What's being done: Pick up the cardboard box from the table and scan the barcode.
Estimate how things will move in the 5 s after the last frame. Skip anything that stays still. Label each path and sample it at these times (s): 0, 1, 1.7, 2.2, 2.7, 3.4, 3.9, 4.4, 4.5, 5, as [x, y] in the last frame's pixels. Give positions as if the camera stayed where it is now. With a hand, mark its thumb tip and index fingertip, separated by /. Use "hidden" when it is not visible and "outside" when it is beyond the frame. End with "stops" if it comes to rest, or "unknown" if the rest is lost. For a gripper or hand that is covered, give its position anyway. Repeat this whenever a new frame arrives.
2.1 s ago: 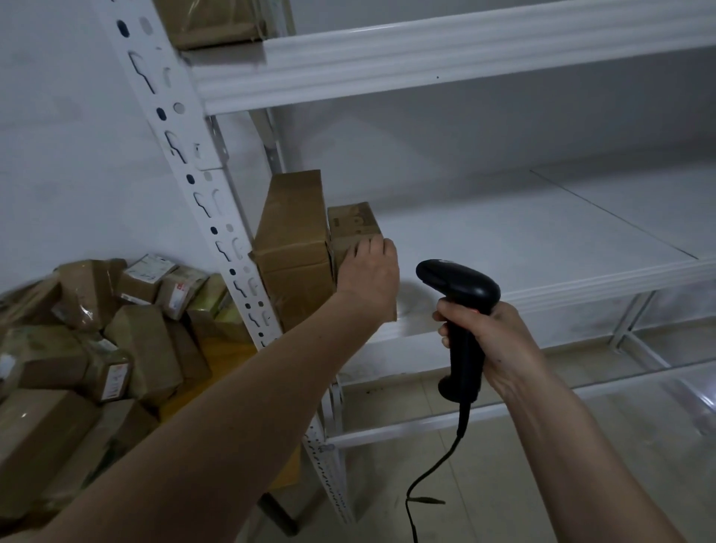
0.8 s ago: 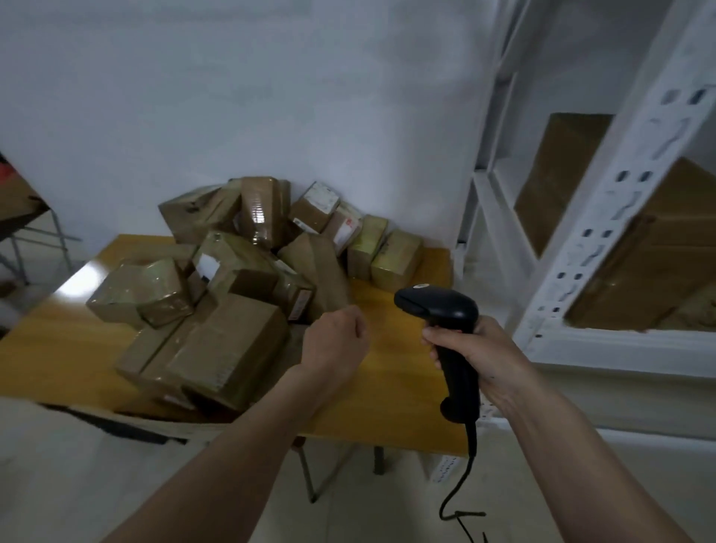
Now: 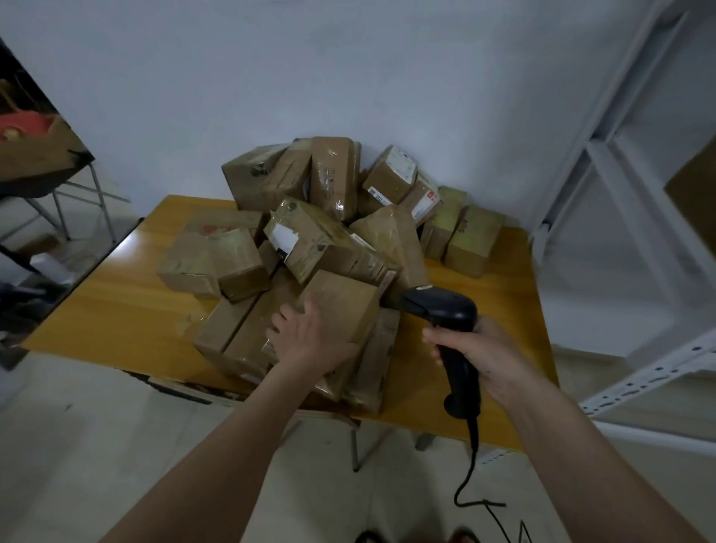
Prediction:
black handheld barcode scanner: [453, 334] [577, 378] [563, 378] [584, 375] [632, 281] [632, 244] [631, 296] outside outside hidden
taped cardboard box with large white 070 label: [330, 325] [471, 382] [452, 366] [462, 364] [457, 244] [455, 190] [499, 283] [596, 345] [672, 363] hidden
left hand: [356, 348]/[307, 293] [508, 389]/[454, 342] [491, 383]/[440, 324] [475, 378]/[431, 339] [468, 286]/[451, 245] [475, 235]/[449, 189] [500, 303]/[487, 264] [675, 425]/[580, 323] outside/[663, 333] unknown
right hand: [420, 334]/[422, 333] [544, 370]/[548, 375] [533, 375]/[535, 380] [550, 369]/[551, 370] [580, 271]/[597, 287] [580, 239]/[581, 237] [581, 286]/[578, 279] outside outside unknown

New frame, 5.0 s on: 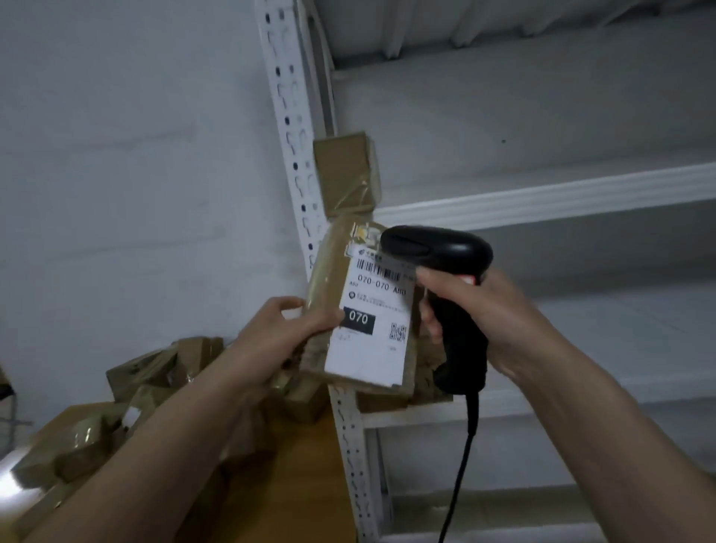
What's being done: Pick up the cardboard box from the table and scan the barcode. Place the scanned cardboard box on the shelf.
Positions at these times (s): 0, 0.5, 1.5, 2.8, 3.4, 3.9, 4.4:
black handheld barcode scanner: [454, 289] [552, 139] [528, 177] [289, 443] [185, 449] [181, 418] [198, 407]
taped cardboard box with large white 070 label: [367, 308] [426, 127] [403, 169] hidden hidden hidden hidden
left hand: [357, 316]/[317, 298] [465, 80]/[401, 56] [451, 162]/[433, 110] [255, 466]/[257, 457] [164, 491]/[162, 477] [162, 436]/[126, 444] [161, 402]/[124, 440]
right hand: [414, 275]/[417, 292] [511, 121]/[516, 139] [497, 158]/[497, 170] [261, 443]/[267, 443] [163, 451]/[168, 453] [162, 420]/[164, 422] [178, 410]/[183, 411]

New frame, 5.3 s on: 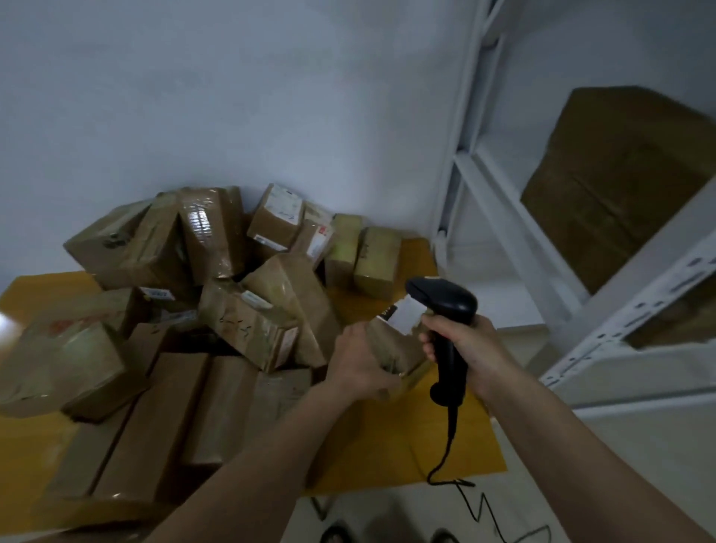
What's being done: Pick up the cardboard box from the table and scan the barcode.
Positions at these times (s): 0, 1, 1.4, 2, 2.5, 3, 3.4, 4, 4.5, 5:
black handheld barcode scanner: [447, 327] [444, 359] [463, 357] [478, 352] [448, 303] [420, 295] [410, 299] [523, 410] outside outside
cardboard box marked 3-1-8 with red-printed tape: [401, 341] [397, 395] [399, 369] [400, 340] [367, 278] [333, 238] [343, 253] [435, 380] [713, 500] outside
left hand: [401, 383]/[371, 328] [359, 377]/[358, 415] [388, 394]/[379, 393] [385, 392]/[375, 351] [351, 320]/[344, 280] [314, 278]/[295, 232] [316, 291]/[313, 247] [433, 419]/[416, 337] outside/[691, 445] outside
right hand: [418, 322]/[419, 325] [416, 353]/[426, 350] [438, 356]/[445, 355] [451, 344]/[459, 345] [416, 304]/[424, 302] [386, 299]/[388, 283] [375, 307]/[378, 292] [477, 403]/[476, 402] outside outside

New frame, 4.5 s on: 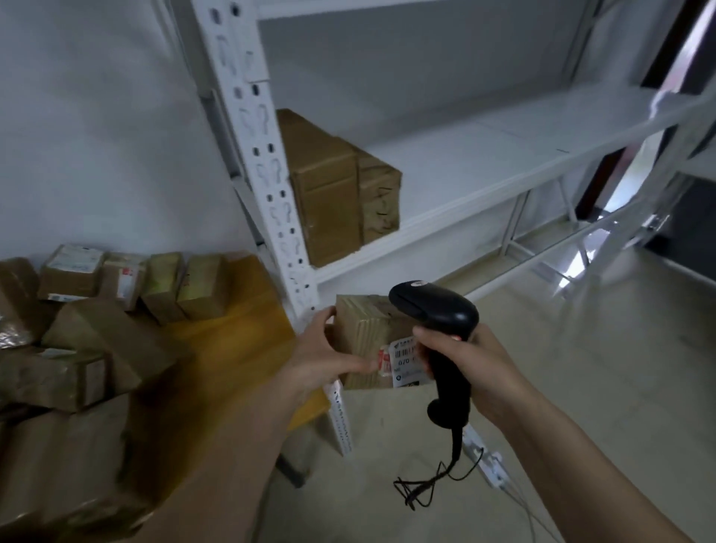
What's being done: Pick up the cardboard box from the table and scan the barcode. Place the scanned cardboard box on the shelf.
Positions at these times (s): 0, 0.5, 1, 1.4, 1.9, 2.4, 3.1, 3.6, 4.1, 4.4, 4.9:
black handheld barcode scanner: [445, 338] [529, 272] [498, 199] [496, 175] [511, 162] [504, 175] [496, 181] [457, 230] [314, 326] [219, 385] [124, 370]
cardboard box marked 3-1-8 with red-printed tape: [380, 341] [435, 220] [427, 193] [417, 189] [400, 186] [393, 175] [386, 176] [395, 185] [395, 185] hidden hidden
left hand: [383, 369]/[348, 311] [455, 255]/[375, 224] [460, 228]/[390, 207] [471, 210]/[398, 207] [445, 164]/[424, 195] [435, 160]/[427, 175] [430, 156]/[419, 183] [388, 274]/[389, 270] [236, 395]/[230, 394] [136, 473]/[131, 466] [60, 463]/[51, 460]
right hand: [411, 332]/[416, 319] [500, 260]/[499, 251] [473, 194]/[477, 178] [473, 175]/[476, 164] [493, 162]/[488, 160] [486, 176]/[481, 175] [478, 183]/[473, 182] [440, 237]/[437, 243] [291, 342]/[298, 346] [189, 408]/[197, 408] [92, 388]/[98, 384]

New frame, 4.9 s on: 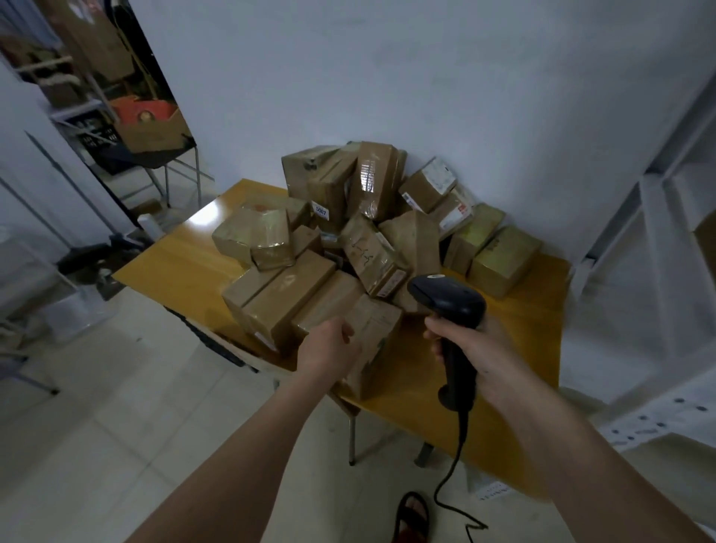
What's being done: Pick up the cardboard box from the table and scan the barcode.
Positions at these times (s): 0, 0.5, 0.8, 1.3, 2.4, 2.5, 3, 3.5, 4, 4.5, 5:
black handheld barcode scanner: [453, 329] [458, 273] [469, 275] [439, 260] [422, 257] [424, 252] [425, 238] [439, 230] [448, 247] [556, 359] outside
narrow cardboard box with white 220 label: [374, 256] [374, 256] [372, 254] [361, 258] [360, 281] [360, 275] [404, 210] [415, 200] [412, 251] [497, 344] outside
left hand: [356, 337]/[351, 328] [394, 267]/[351, 273] [402, 245]/[357, 267] [355, 266]/[356, 273] [345, 289]/[335, 283] [342, 284]/[339, 273] [366, 217]/[367, 187] [379, 208]/[375, 181] [399, 245]/[406, 214] [477, 347]/[495, 305] outside
right hand: [424, 323]/[427, 321] [433, 268]/[435, 269] [443, 269]/[445, 272] [415, 255]/[420, 254] [397, 251]/[401, 252] [399, 246]/[403, 248] [401, 239]/[401, 242] [415, 232]/[414, 225] [422, 244]/[423, 244] [516, 338]/[517, 345] outside

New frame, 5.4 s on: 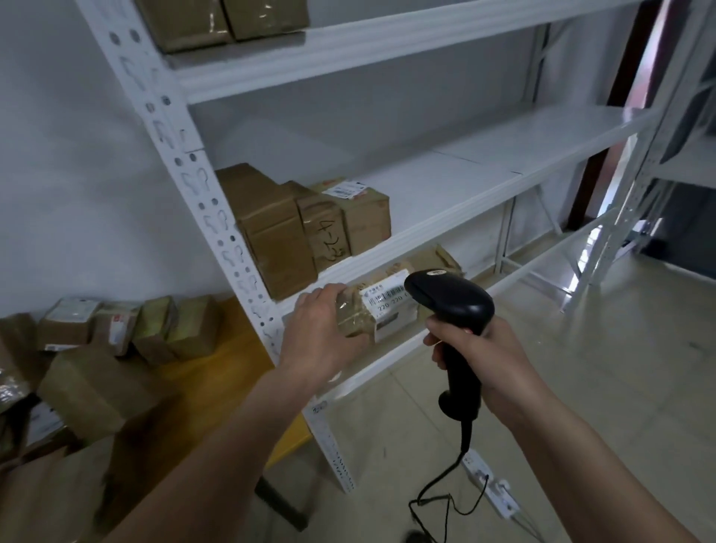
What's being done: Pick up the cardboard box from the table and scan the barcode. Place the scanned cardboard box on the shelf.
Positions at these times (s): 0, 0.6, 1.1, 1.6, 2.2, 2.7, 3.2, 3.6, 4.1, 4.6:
black handheld barcode scanner: [458, 330] [461, 205] [443, 179] [451, 175] [450, 180] [435, 206] [319, 316] [177, 434] [120, 431] [133, 370]
narrow cardboard box with white 220 label: [392, 296] [405, 174] [360, 145] [343, 163] [340, 167] [343, 176] [343, 176] hidden hidden hidden
left hand: [372, 335]/[352, 286] [390, 214]/[367, 167] [361, 174]/[346, 135] [382, 180]/[372, 156] [381, 179]/[365, 156] [364, 203]/[366, 209] [226, 373]/[239, 366] [71, 539]/[91, 527] [61, 534]/[48, 512] [127, 389]/[63, 394]
right hand: [427, 324]/[427, 329] [437, 205]/[437, 208] [421, 180]/[420, 186] [431, 179]/[432, 184] [432, 183]/[431, 187] [419, 212]/[415, 214] [299, 329]/[304, 336] [145, 457]/[153, 458] [87, 454]/[94, 452] [109, 386]/[115, 383]

